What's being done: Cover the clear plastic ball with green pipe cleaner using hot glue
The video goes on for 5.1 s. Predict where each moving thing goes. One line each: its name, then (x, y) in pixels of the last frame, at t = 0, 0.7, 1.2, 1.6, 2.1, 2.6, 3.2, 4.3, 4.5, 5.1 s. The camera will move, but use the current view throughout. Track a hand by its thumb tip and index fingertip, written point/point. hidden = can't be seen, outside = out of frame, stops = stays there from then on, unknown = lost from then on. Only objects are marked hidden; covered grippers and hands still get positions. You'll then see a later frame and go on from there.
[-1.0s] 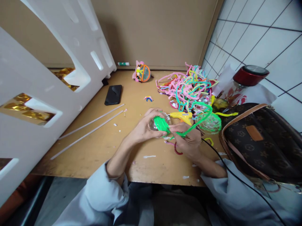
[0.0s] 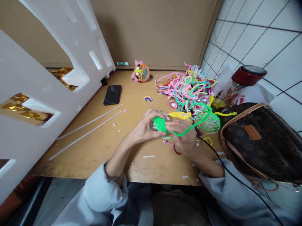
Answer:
clear plastic ball with green wrapping: (159, 125) (158, 124) (157, 122) (155, 122) (152, 118) (157, 123) (161, 129) stops
green pipe cleaner: (192, 127) (188, 123) (180, 110) (169, 100) (135, 86) (146, 90) (164, 95) stops
yellow hot glue gun: (181, 116) (181, 116) (183, 116) (180, 116) (182, 115) (196, 107) (190, 112) stops
left hand: (167, 135)/(165, 120) (166, 134)/(164, 119) (163, 127)/(156, 114) (161, 124)/(153, 112) (149, 116)/(143, 106) (155, 121)/(150, 110) (160, 128)/(157, 115) stops
right hand: (169, 129)/(164, 130) (169, 129)/(163, 129) (181, 116)/(184, 117) (180, 122)/(189, 121) (185, 122)/(189, 117) (193, 113)/(201, 111) (187, 117)/(195, 113) (190, 117)/(194, 115) (191, 118)/(194, 117) (192, 118)/(195, 119)

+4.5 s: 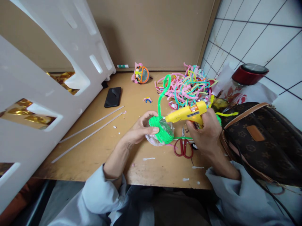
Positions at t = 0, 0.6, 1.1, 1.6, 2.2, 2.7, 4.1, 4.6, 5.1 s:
clear plastic ball with green wrapping: (160, 131) (160, 132) (159, 131) (160, 132) (159, 131) (154, 127) (159, 134) stops
green pipe cleaner: (161, 97) (162, 98) (161, 98) (164, 100) (163, 99) (153, 92) (180, 117) (177, 115) (171, 117)
yellow hot glue gun: (189, 113) (189, 113) (189, 113) (189, 113) (189, 114) (189, 108) (179, 117) stops
left hand: (160, 131)/(156, 118) (160, 132)/(157, 118) (159, 132)/(156, 118) (160, 134)/(158, 119) (159, 132)/(157, 118) (153, 126)/(150, 113) (162, 136)/(160, 123) stops
right hand: (190, 119)/(193, 118) (192, 119)/(195, 120) (193, 119)/(195, 122) (193, 119)/(195, 122) (193, 120)/(195, 123) (185, 115)/(194, 118) (174, 134)/(171, 137) (172, 135)/(170, 140) (169, 136)/(166, 140)

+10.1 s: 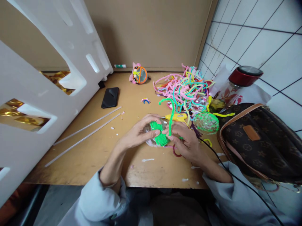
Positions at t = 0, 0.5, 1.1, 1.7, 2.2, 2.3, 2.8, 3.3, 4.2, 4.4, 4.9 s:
green pipe cleaner: (172, 114) (173, 115) (172, 115) (172, 115) (178, 118) (181, 118) (182, 122) (178, 117) (182, 121) (185, 124) (184, 121)
left hand: (160, 133)/(161, 126) (162, 141)/(161, 125) (163, 140)/(161, 126) (167, 146)/(162, 126) (166, 141)/(161, 125) (165, 140)/(161, 124) stops

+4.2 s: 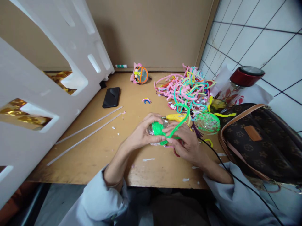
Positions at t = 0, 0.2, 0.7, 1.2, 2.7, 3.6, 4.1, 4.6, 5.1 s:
green pipe cleaner: (183, 121) (186, 124) (185, 121) (180, 133) (177, 156) (175, 169) (176, 170) stops
left hand: (166, 138)/(163, 126) (166, 138)/(163, 125) (166, 138)/(163, 126) (167, 139)/(163, 126) (165, 138)/(162, 124) (168, 147)/(168, 135) stops
right hand: (168, 139)/(166, 140) (168, 140)/(165, 139) (167, 138)/(164, 138) (174, 135)/(166, 139) (171, 136)/(163, 128) (172, 130)/(163, 125) (172, 131)/(163, 127) (171, 131)/(162, 124) (172, 131)/(163, 124)

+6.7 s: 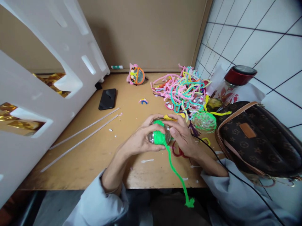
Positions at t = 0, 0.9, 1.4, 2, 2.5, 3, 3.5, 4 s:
clear plastic ball with green wrapping: (159, 134) (159, 133) (159, 133) (159, 133) (160, 131) (160, 131) (158, 129) (152, 130)
green pipe cleaner: (175, 171) (173, 172) (173, 171) (178, 167) (180, 162) (180, 157) (180, 140) (114, 101)
left hand: (166, 149)/(165, 135) (165, 150)/(165, 136) (165, 149)/(165, 135) (167, 148)/(165, 132) (167, 148)/(167, 127) (168, 145)/(165, 124) (167, 140)/(163, 121) (147, 132)/(151, 115)
right hand: (171, 129)/(162, 124) (173, 126)/(163, 120) (170, 130)/(160, 124) (169, 132)/(160, 124) (172, 128)/(160, 120) (172, 127)/(163, 118) (170, 129)/(165, 122) (178, 122)/(174, 117)

